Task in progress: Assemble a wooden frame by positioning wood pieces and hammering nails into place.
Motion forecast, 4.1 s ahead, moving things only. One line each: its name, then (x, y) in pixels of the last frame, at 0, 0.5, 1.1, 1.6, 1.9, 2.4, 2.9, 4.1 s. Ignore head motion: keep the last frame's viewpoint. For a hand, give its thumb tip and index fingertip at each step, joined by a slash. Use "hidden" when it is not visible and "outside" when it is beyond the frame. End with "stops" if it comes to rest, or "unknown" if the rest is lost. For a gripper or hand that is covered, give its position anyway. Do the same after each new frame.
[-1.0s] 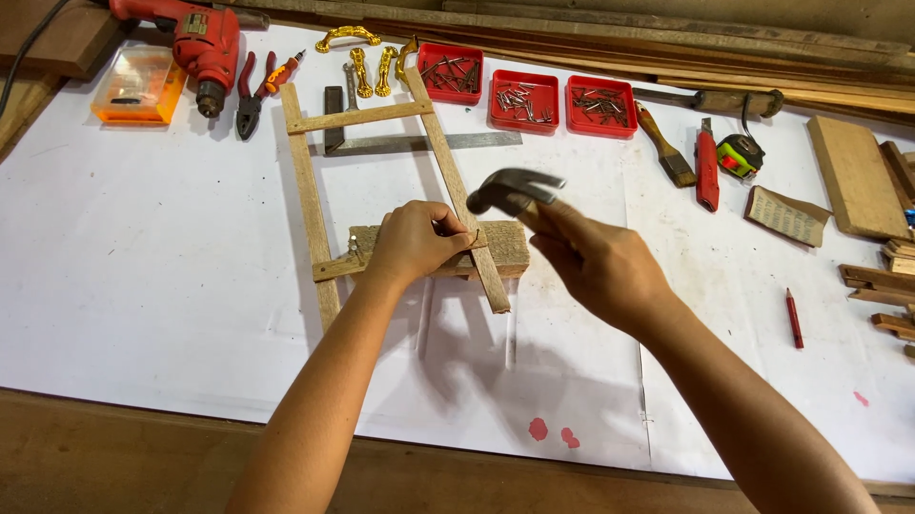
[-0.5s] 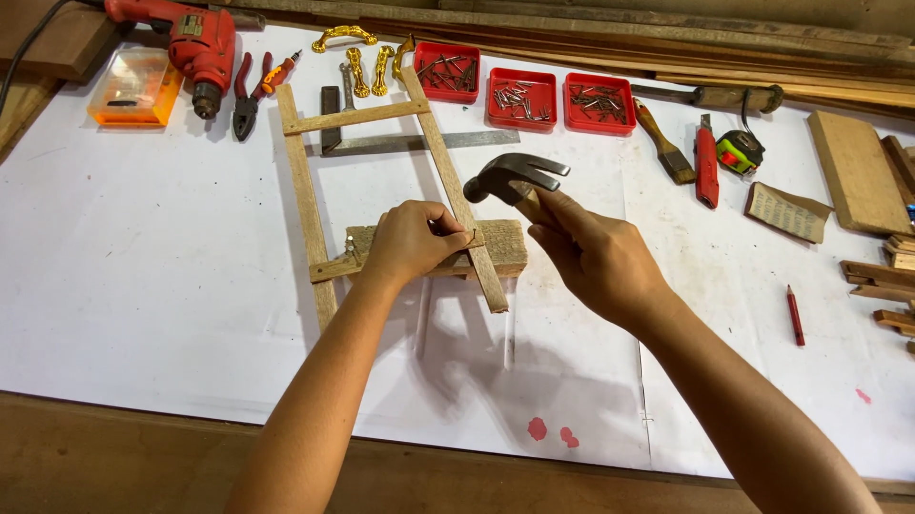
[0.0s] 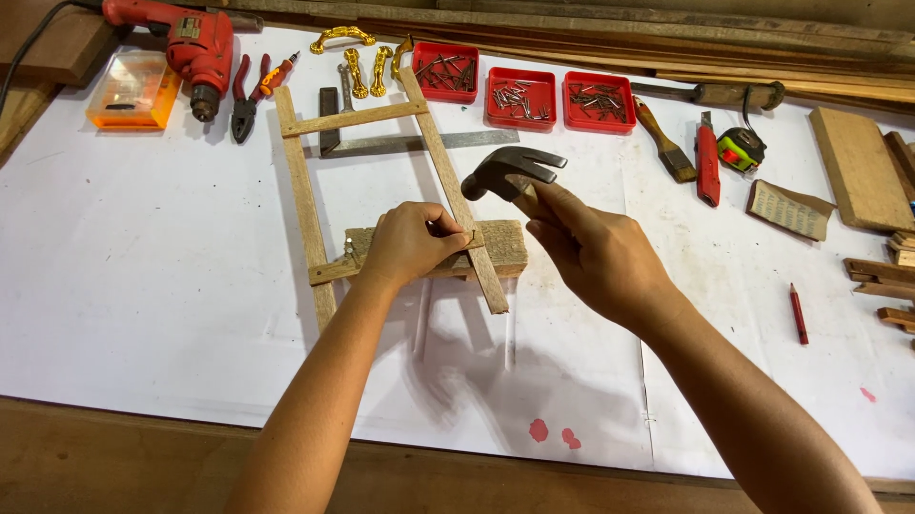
claw hammer with wooden handle: (532, 201) (531, 228) (523, 221) (527, 226) (525, 228) (530, 186) (527, 177) (523, 182)
ladder-shaped wooden frame: (380, 196) (384, 197) (388, 199) (373, 219) stops
rough wooden block: (437, 251) (437, 251) (437, 251) (439, 267) stops
left hand: (466, 239)/(456, 237) (474, 241)/(461, 234) (469, 225)/(465, 214) (470, 248)/(459, 227) (464, 237)/(463, 227) (467, 242)/(461, 231) (467, 240)/(464, 227) (468, 237)/(466, 225)
right hand: (534, 228)/(539, 185) (522, 255)/(531, 221) (508, 245)/(515, 223) (512, 252)/(520, 237) (512, 256)/(517, 236) (528, 207)/(534, 178) (525, 197)/(529, 164) (523, 199)/(528, 177)

